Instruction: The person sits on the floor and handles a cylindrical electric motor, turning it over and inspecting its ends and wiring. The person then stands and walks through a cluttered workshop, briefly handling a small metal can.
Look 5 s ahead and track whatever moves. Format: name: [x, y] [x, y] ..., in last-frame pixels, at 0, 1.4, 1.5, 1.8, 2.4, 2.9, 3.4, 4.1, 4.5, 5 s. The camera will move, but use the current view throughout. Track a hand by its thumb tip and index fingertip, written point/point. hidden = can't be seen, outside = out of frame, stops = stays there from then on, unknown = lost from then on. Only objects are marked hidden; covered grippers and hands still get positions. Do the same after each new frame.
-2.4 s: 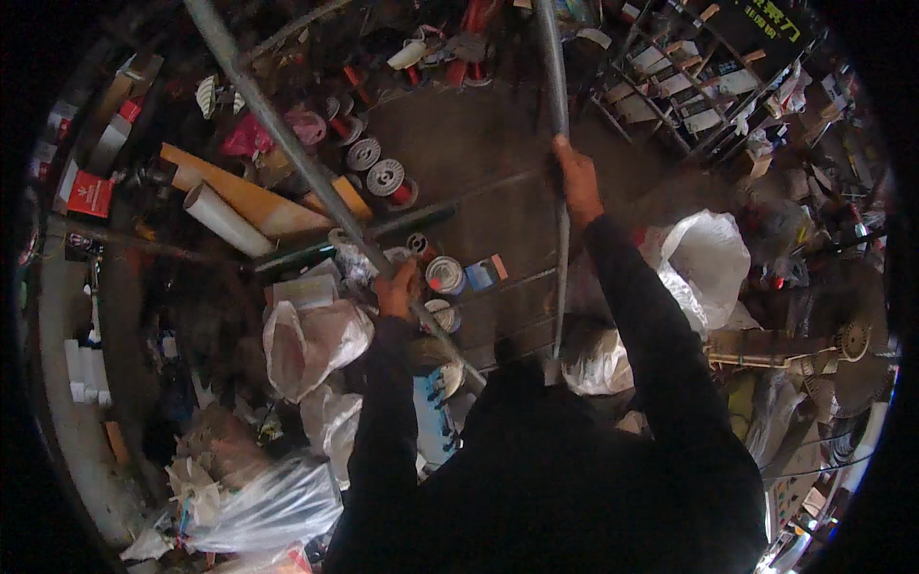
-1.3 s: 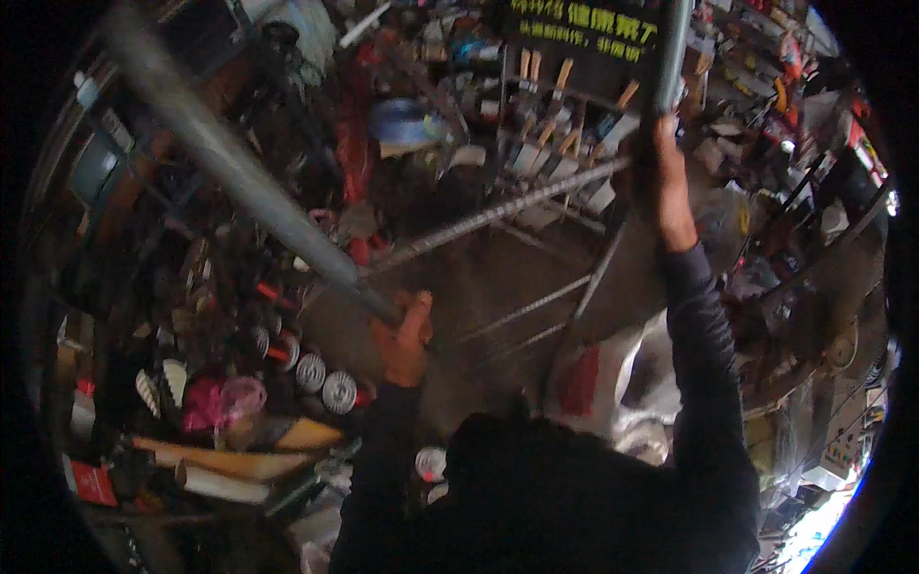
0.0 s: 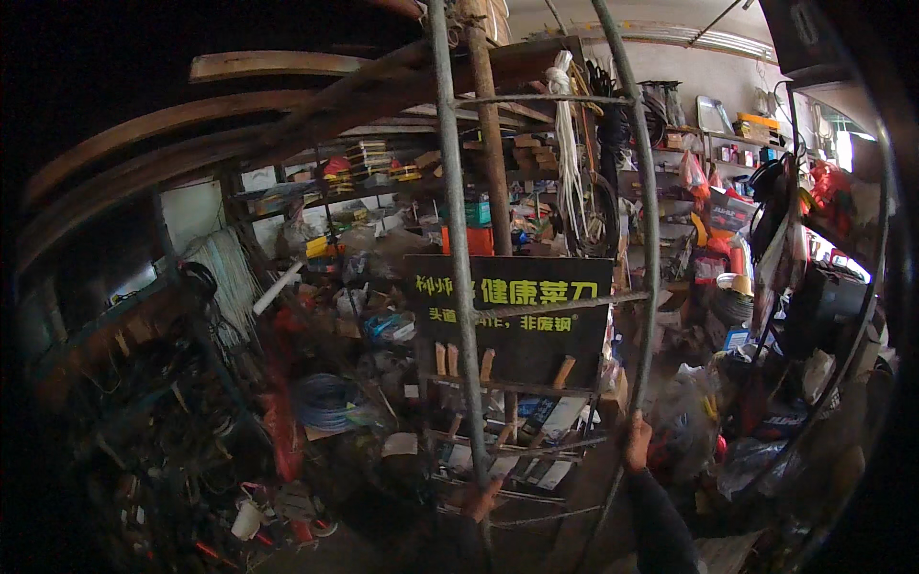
metal ladder: [553, 307] [578, 392] [576, 393] [552, 423] [556, 394] [446, 462] hidden hidden hidden hidden
left hand: [498, 480]/[495, 489] [487, 495]/[479, 488] [482, 500]/[474, 494] [457, 546]/[444, 533] unknown
right hand: [638, 412]/[628, 433] [613, 407]/[617, 394] [600, 418]/[603, 404] [432, 555]/[427, 549] [484, 564]/[483, 561] [437, 556]/[437, 554] outside unknown

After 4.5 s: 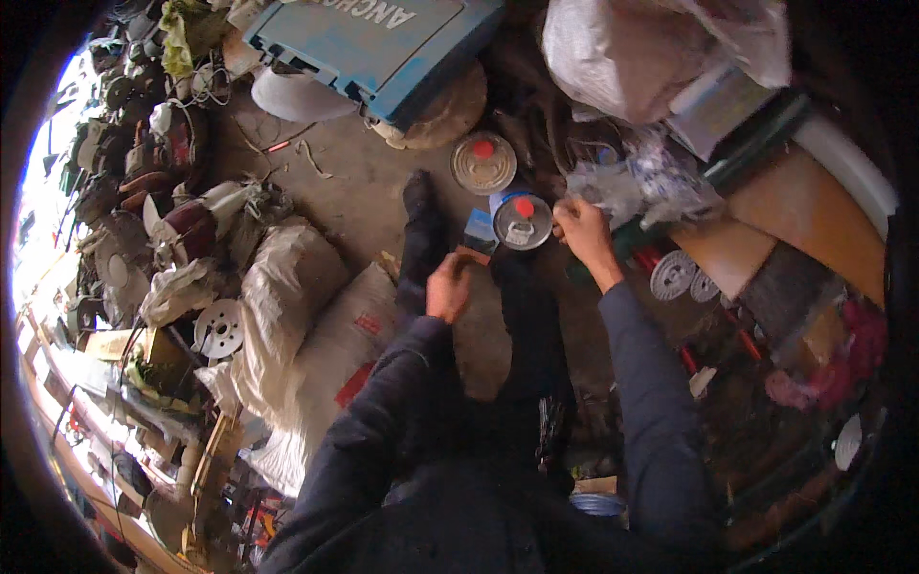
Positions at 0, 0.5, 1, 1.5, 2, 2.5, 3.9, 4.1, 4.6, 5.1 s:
black cylindrical motor with wires: hidden hidden hidden [533, 117] [522, 210] [514, 210] [485, 210] [482, 210] [482, 206] [485, 216]
left hand: [467, 269]/[468, 260] [525, 253]/[529, 230] [529, 249]/[531, 232] [518, 210]/[518, 199] [504, 184]/[518, 181] [485, 188]/[505, 189] [458, 192]/[474, 197] [456, 194]/[474, 201] [457, 189]/[473, 194] [465, 184]/[482, 192]
right hand: [556, 205]/[556, 206] [509, 102]/[512, 102] [513, 98]/[516, 84] [524, 125]/[537, 115] [541, 201]/[519, 207] [538, 204]/[514, 220] [502, 99]/[508, 99] [501, 88]/[508, 85] [503, 99]/[513, 94] [526, 141]/[538, 128]

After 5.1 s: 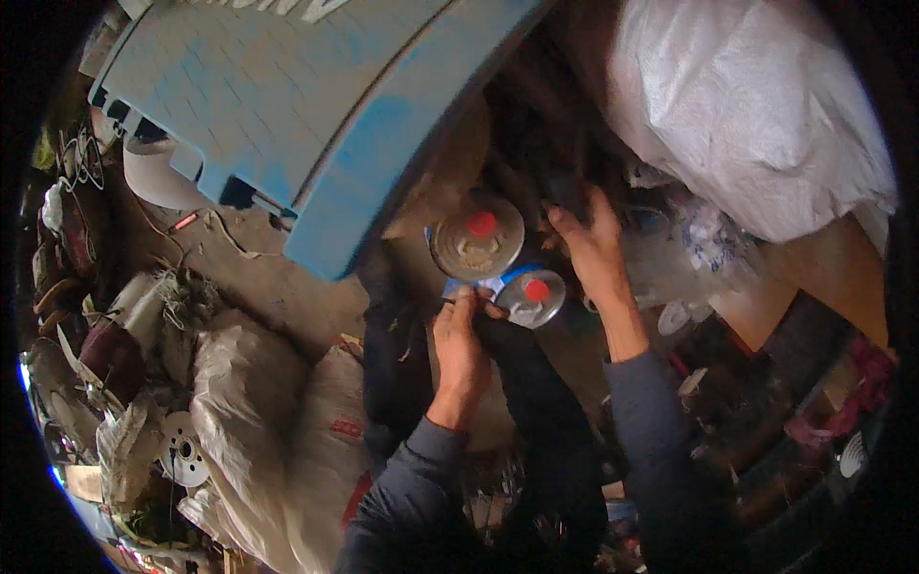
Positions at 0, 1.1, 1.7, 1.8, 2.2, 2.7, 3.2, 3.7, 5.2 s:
black cylindrical motor with wires: [501, 336] [540, 367] [536, 355] [534, 350] [538, 347] [495, 467] outside outside hidden
black cylindrical motor with wires: [566, 195] [552, 309] [544, 307] [544, 307] [546, 309] [573, 367] outside hidden hidden
left hand: [465, 289]/[489, 295] [529, 305]/[549, 284] [516, 296]/[533, 298] [513, 298]/[528, 299] [522, 300]/[533, 299] [572, 370]/[566, 359] outside unknown
right hand: [552, 211]/[561, 184] [553, 311]/[553, 294] [525, 299]/[542, 290] [515, 304]/[544, 289] [562, 276]/[557, 293] [582, 350]/[575, 337] outside unknown

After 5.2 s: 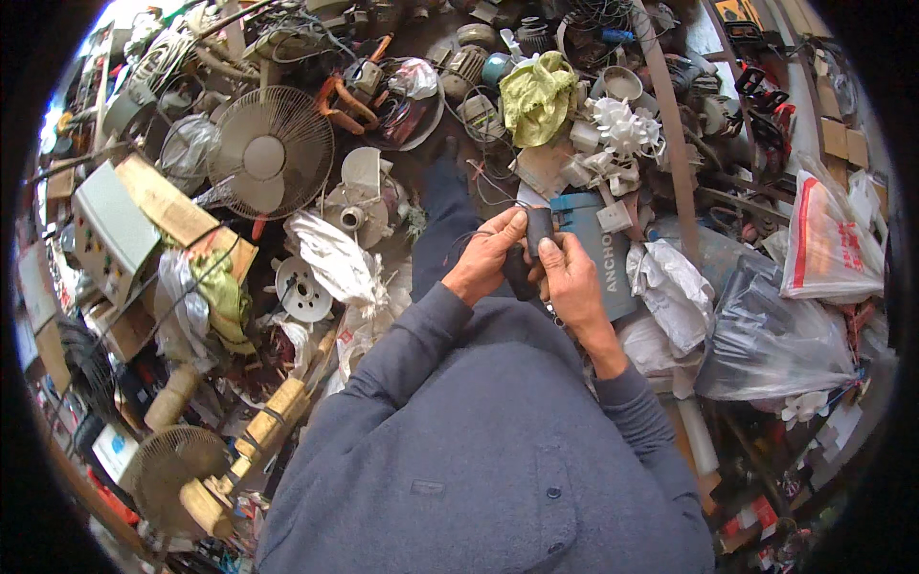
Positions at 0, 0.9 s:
black cylindrical motor with wires: [517, 274] [476, 154]
black cylindrical motor with wires: [540, 232] [500, 129]
left hand: [520, 214]/[543, 213] [485, 113]/[507, 122]
right hand: [544, 238]/[539, 249] [496, 125]/[501, 145]

